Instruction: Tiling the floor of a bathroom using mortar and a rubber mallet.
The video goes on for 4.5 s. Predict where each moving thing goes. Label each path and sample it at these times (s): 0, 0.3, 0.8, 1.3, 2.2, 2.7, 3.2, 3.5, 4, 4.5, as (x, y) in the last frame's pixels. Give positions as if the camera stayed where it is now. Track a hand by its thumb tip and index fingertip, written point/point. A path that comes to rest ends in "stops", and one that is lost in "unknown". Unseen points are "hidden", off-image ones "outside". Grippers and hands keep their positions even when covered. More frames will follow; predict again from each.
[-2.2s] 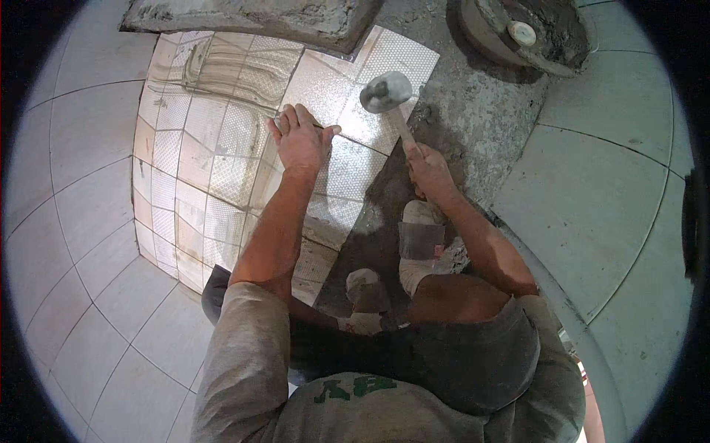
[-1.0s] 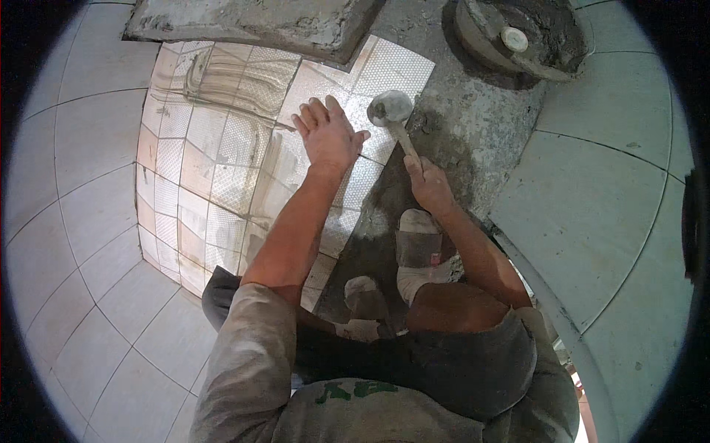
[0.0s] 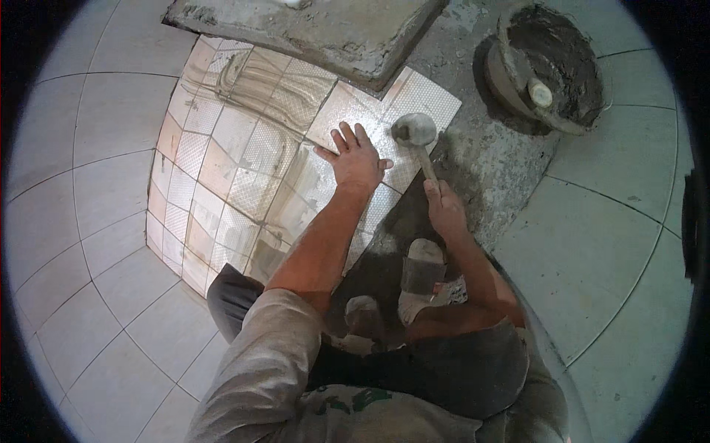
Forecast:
rubber mallet with wooden handle: (419, 147) (417, 143) (397, 133) (391, 134) (380, 137) (383, 136) (405, 137) (411, 137) (390, 143) (395, 132)
left hand: (386, 162)/(353, 127) (388, 162)/(352, 128) (388, 161)/(347, 133) (389, 163)/(350, 133) (382, 163)/(350, 138) (386, 161)/(341, 135) (385, 160)/(340, 133) (381, 163)/(335, 136) (382, 164)/(336, 138) unknown
right hand: (428, 183)/(434, 192) (428, 179)/(434, 186) (410, 170)/(420, 170) (406, 168)/(416, 171) (398, 169)/(409, 173) (400, 171)/(410, 172) (418, 174)/(423, 182) (424, 175)/(424, 185) (404, 176)/(409, 180) (412, 165)/(411, 173)

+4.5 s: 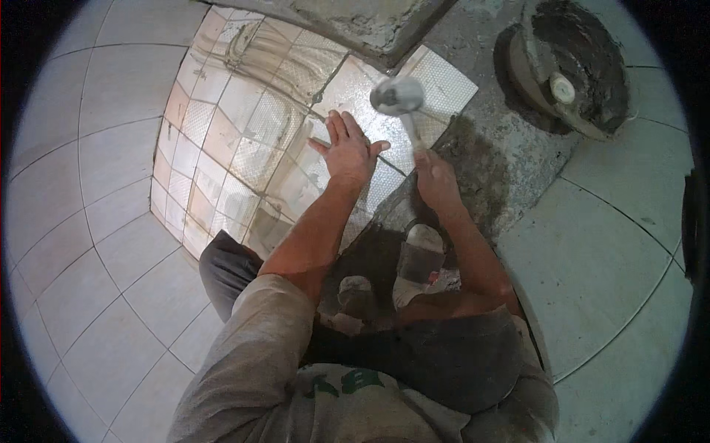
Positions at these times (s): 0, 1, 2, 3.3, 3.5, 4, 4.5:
rubber mallet with wooden handle: (405, 115) (428, 135) (407, 125) (475, 115) (460, 107) (441, 103) (441, 105)
right hand: (418, 151)/(418, 159) (437, 175)/(432, 190) (419, 161)/(421, 170) (465, 161)/(461, 167) (459, 150)/(450, 161) (445, 140)/(445, 151) (445, 145)/(445, 154)

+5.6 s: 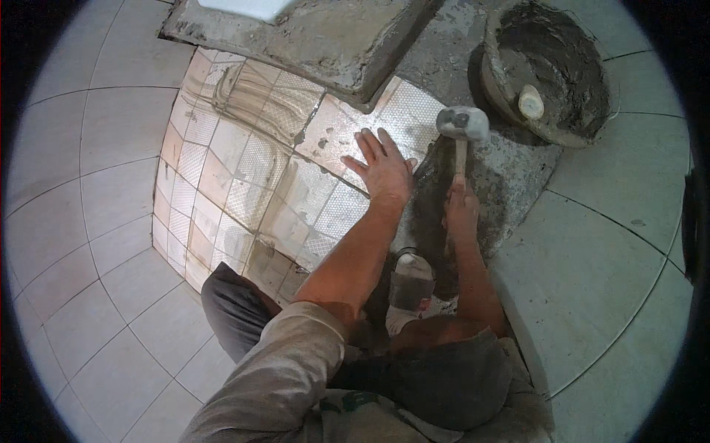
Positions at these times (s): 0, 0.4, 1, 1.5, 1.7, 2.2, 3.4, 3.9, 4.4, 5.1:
rubber mallet with wooden handle: (461, 142) (463, 144) (455, 139) (457, 140) (455, 140) (455, 140) (456, 139) (455, 139) (454, 139) (445, 139)
left hand: (408, 162)/(375, 133) (407, 163)/(407, 131) (346, 138)/(321, 116) unknown

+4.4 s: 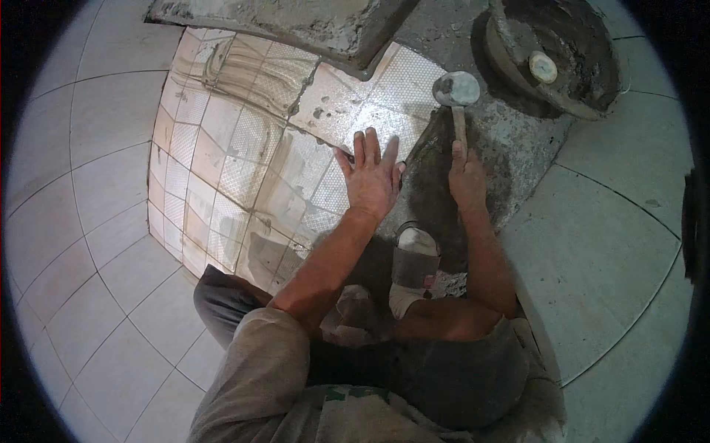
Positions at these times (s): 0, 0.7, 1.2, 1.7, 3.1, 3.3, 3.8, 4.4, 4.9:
rubber mallet with wooden handle: (457, 107) (447, 107) (440, 115) (431, 118) (355, 136) stops
left hand: (398, 167)/(393, 138) (403, 147)/(394, 118) (400, 147)/(391, 118) (353, 145)/(326, 124) (337, 145)/(310, 129) (334, 148)/(312, 127) (333, 150)/(312, 128) (335, 152)/(313, 130) (330, 148)/(311, 127)
right hand: (456, 145)/(460, 156) (449, 149)/(442, 163) (444, 152)/(436, 172) (436, 160)/(433, 174) (378, 167)/(395, 167) stops

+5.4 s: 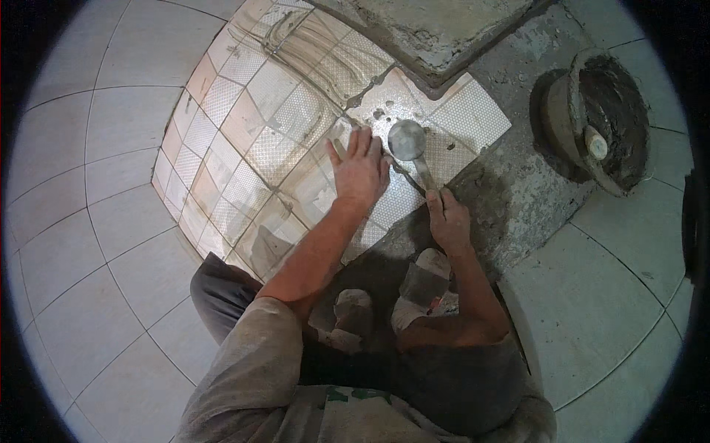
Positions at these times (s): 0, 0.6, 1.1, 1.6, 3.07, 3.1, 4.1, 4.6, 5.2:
rubber mallet with wooden handle: (416, 157) (404, 150) (409, 152) (409, 150) (411, 149) (408, 147) (405, 142) (421, 151) (450, 160)
left hand: (382, 160)/(371, 135) (395, 177)/(385, 149) (404, 190)/(396, 160) (408, 188)/(393, 158) (408, 188)/(394, 155) (409, 189)/(394, 155) (411, 186)/(394, 154) stops
right hand: (430, 194)/(436, 200) (423, 186)/(432, 192) (427, 188)/(434, 194) (424, 184)/(433, 192) (428, 181)/(437, 189) (427, 180)/(437, 188) (424, 173)/(436, 180) (431, 182)/(439, 191) (456, 196)/(454, 209)

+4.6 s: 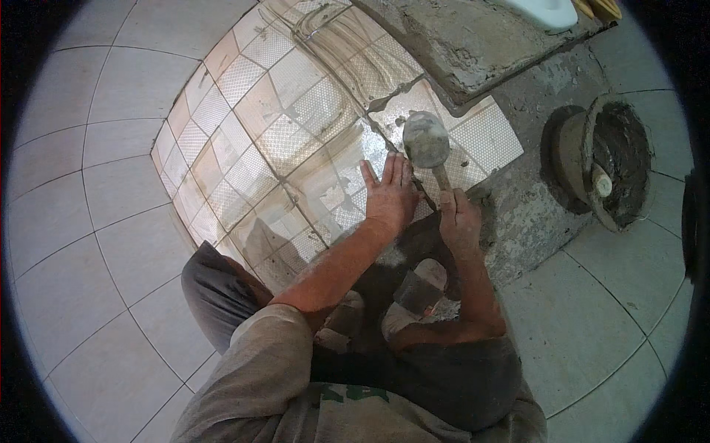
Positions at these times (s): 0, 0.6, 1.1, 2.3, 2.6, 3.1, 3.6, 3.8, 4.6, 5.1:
rubber mallet with wooden handle: (436, 163) (462, 176) (478, 176) (463, 180) (469, 169) (474, 164) (482, 147) (477, 143) (480, 138) (489, 134)
left hand: (417, 197)/(405, 164) (418, 192)/(408, 162) (400, 178)/(397, 155) (412, 178)/(410, 153) (417, 172)/(411, 148) (448, 152)/(427, 112) (456, 146)/(428, 105) (455, 147)/(426, 106) (453, 146)/(422, 107) unknown
right hand: (442, 194)/(448, 204) (463, 211)/(458, 223) (474, 215)/(460, 229) (461, 219)/(449, 232) (467, 210)/(453, 222) (471, 201)/(458, 215) (478, 188)/(469, 198) (475, 182)/(470, 194) (479, 179)/(474, 188) (483, 173)/(482, 177)

